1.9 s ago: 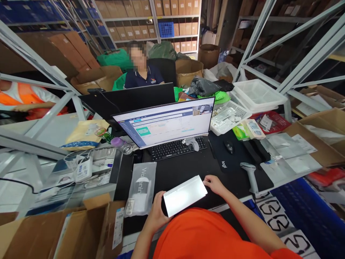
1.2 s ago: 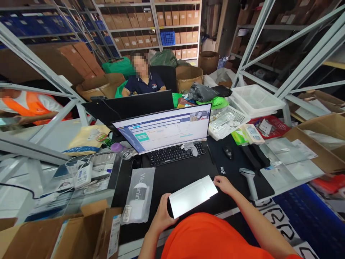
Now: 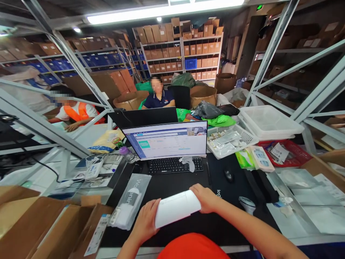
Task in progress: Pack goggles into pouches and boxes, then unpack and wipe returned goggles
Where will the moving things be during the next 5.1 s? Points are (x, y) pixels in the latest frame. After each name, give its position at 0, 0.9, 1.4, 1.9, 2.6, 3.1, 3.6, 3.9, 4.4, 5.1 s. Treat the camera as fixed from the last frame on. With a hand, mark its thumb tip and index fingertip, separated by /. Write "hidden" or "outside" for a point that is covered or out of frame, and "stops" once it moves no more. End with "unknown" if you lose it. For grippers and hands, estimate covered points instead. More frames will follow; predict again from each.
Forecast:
silver outer box sleeve with label: (172, 209) (140, 219) (143, 213) (146, 213) (147, 193) (148, 187) (144, 186) stops
white and red inner box tray: (194, 201) (190, 195) (187, 194) (185, 217) (178, 226) (174, 224) stops
folded paper leaflet: hidden hidden hidden (193, 193) (193, 193) (193, 193) (192, 190) (198, 182) (182, 205) (176, 225)
left hand: (153, 227)/(162, 200) (128, 235)/(128, 211) (140, 231)/(123, 222) (144, 236)/(126, 229) (148, 201)/(134, 188) (149, 189)/(133, 183) (151, 193)/(139, 186) (159, 230)/(156, 215) (162, 230)/(155, 214) (153, 232)/(163, 226)
right hand: (200, 210)/(189, 194) (202, 209)/(197, 187) (202, 208)/(199, 187) (199, 235)/(187, 229) (189, 231)/(188, 226) (190, 226)/(188, 226) (195, 200)/(193, 186) (202, 182)/(200, 183) (187, 203)/(191, 205) (189, 225)/(186, 230)

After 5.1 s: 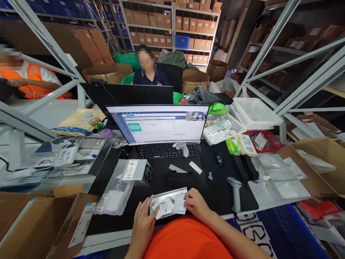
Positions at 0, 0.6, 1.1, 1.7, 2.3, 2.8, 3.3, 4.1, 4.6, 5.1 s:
silver outer box sleeve with label: (137, 172) (137, 172) (137, 172) (137, 172) (137, 172) (137, 172) (137, 172) (137, 172) (137, 172) (139, 159)
white and red inner box tray: (169, 204) (169, 203) (171, 204) (171, 204) (173, 204) (173, 206) (156, 207) (186, 172) (183, 169) (183, 169)
folded paper leaflet: (172, 206) (167, 207) (171, 205) (171, 205) (171, 205) (171, 205) (155, 203) (185, 172) stops
small white paper tag: (196, 168) (196, 168) (194, 166) (173, 189) hidden hidden hidden hidden hidden hidden
gray plastic strip: (177, 169) (177, 169) (177, 169) (177, 169) (173, 169) (175, 167) (177, 170) (176, 191) (176, 190) (174, 186)
left hand: (150, 214)/(160, 208) (149, 220)/(157, 216) (163, 215)/(163, 207) (156, 220)/(153, 196) (155, 219)/(160, 194) (159, 217)/(159, 198) (146, 221)/(133, 207) (172, 180)/(176, 163) (164, 159)/(153, 151) (148, 163)/(123, 163)
right hand: (186, 204)/(184, 209) (182, 209)/(176, 208) (198, 169)/(197, 163) (180, 193)/(181, 193) (177, 169)/(179, 166) (177, 170)/(179, 167) (177, 173)/(178, 172) (179, 197)/(175, 193) (180, 196)/(175, 193) (181, 192)/(176, 190)

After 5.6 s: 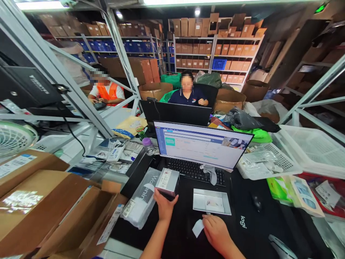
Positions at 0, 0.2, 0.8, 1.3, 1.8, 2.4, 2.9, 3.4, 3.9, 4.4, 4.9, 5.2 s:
white and red inner box tray: (212, 201) (212, 201) (208, 187) stops
folded paper leaflet: (215, 204) (215, 204) (211, 190) stops
gray plastic strip: (198, 227) (198, 216) (199, 202) (235, 231) (231, 219) (237, 227) stops
black zippered goggle case: (189, 229) (189, 229) (189, 229) (195, 215) (199, 226) (213, 230) (218, 248) outside outside (206, 242) (206, 225) (208, 227)
gray cloth drawstring pouch: hidden hidden hidden hidden hidden hidden hidden hidden hidden hidden (190, 192) (200, 204)
left hand: (175, 193)/(155, 187) (171, 204)/(155, 197) (182, 238)/(185, 222) (206, 227)/(216, 207) (193, 229)/(184, 204) (200, 226)/(198, 205) (202, 248)/(196, 209) (198, 247)/(192, 211) (202, 243)/(192, 209) (185, 191)/(194, 195) (186, 188)/(197, 194) (190, 197)/(194, 193)
right hand: (207, 224)/(201, 222) (206, 214)/(202, 213) (207, 202)/(202, 201) (239, 226)/(235, 228) (233, 210)/(228, 204) outside/(206, 221) (236, 240)/(228, 226) (219, 234)/(211, 225) outside outside (201, 243)/(203, 249) (224, 247)/(214, 236)

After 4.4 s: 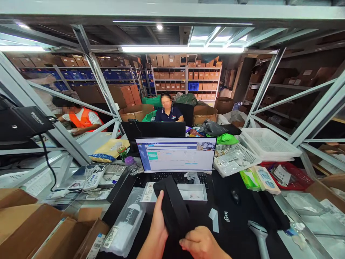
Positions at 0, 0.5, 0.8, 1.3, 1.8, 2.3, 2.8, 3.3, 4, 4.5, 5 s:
black zippered goggle case: (174, 206) (177, 204) (179, 206) (180, 213) (180, 228) (178, 228) (166, 224) (164, 224) (187, 243) (180, 223) (169, 220)
gray cloth drawstring pouch: hidden (171, 191) (181, 201) (190, 207) (185, 213) (218, 199) (194, 220) (194, 216) (198, 223) (203, 209) (187, 222)
left hand: (166, 191)/(176, 195) (167, 189)/(178, 193) (172, 196)/(176, 194) (186, 244)/(186, 218) (185, 237)/(183, 218) (173, 234)/(176, 224) (157, 229)/(164, 225) (156, 229)/(162, 223) outside/(190, 233) (188, 237)/(194, 222) (190, 228)/(188, 214)
right hand: (182, 249)/(179, 245) (185, 237)/(188, 243) (202, 230)/(194, 224) (194, 216)/(198, 193) (194, 224)/(190, 216) (222, 199)/(220, 195) (202, 233)/(196, 220) (200, 224)/(195, 217) (209, 235)/(208, 225) (220, 214)/(213, 208) (206, 221)/(201, 214)

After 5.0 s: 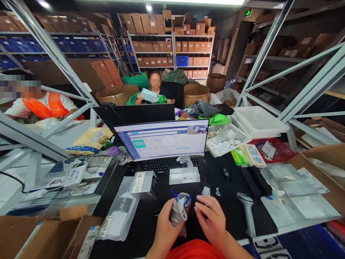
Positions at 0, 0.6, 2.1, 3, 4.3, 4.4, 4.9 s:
gray cloth drawstring pouch: (180, 210) (179, 214) (174, 219) (168, 198) (164, 197) stops
translucent white protective bag: hidden (179, 208) (196, 208) (207, 188) (186, 205) (185, 208) (184, 211)
orange mirrored goggles: hidden hidden hidden hidden (210, 189) (208, 189) (198, 191)
left hand: (183, 216)/(180, 202) (182, 221)/(174, 205) (159, 217)/(163, 216) (169, 208)/(167, 200) (173, 215)/(174, 215) (175, 217)/(173, 219) (173, 213)/(174, 216)
right hand: (199, 210)/(194, 206) (193, 216)/(190, 217) (199, 206)/(197, 203) (222, 193)/(221, 189) (223, 194)/(221, 192) (220, 195)/(219, 192) (211, 196)/(208, 194)

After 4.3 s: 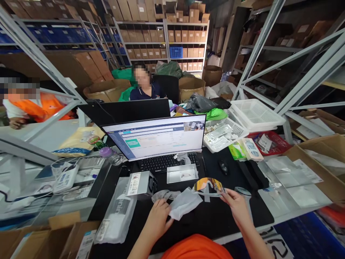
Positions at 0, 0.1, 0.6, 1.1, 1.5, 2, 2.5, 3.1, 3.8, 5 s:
translucent white protective bag: (185, 204) (184, 206) (183, 210) (182, 216) stops
orange mirrored goggles: (209, 187) (206, 187) (196, 190) (194, 194) (181, 193) (186, 188) (173, 194) (164, 191) (172, 194) (187, 194)
white wiping cloth: (182, 158) (182, 158) (182, 158) (182, 158) (182, 158) (182, 158) (182, 158) (186, 155) (216, 190) (209, 208)
left hand: (171, 215)/(172, 215) (174, 216)/(171, 218) (172, 212)/(173, 215) (179, 230)/(179, 223) (168, 202)/(169, 194) (176, 207)/(173, 194) (171, 210)/(170, 196) (161, 205)/(158, 195) (174, 206)/(167, 196) (182, 201)/(180, 187)
right hand: (222, 192)/(220, 189) (219, 193)/(217, 189) (210, 195)/(207, 192) (208, 197)/(206, 194) (196, 192)/(194, 193) (202, 185)/(200, 190) (184, 189)/(182, 189) (188, 152)/(190, 153) (215, 187)/(211, 186) (214, 208)/(203, 199)

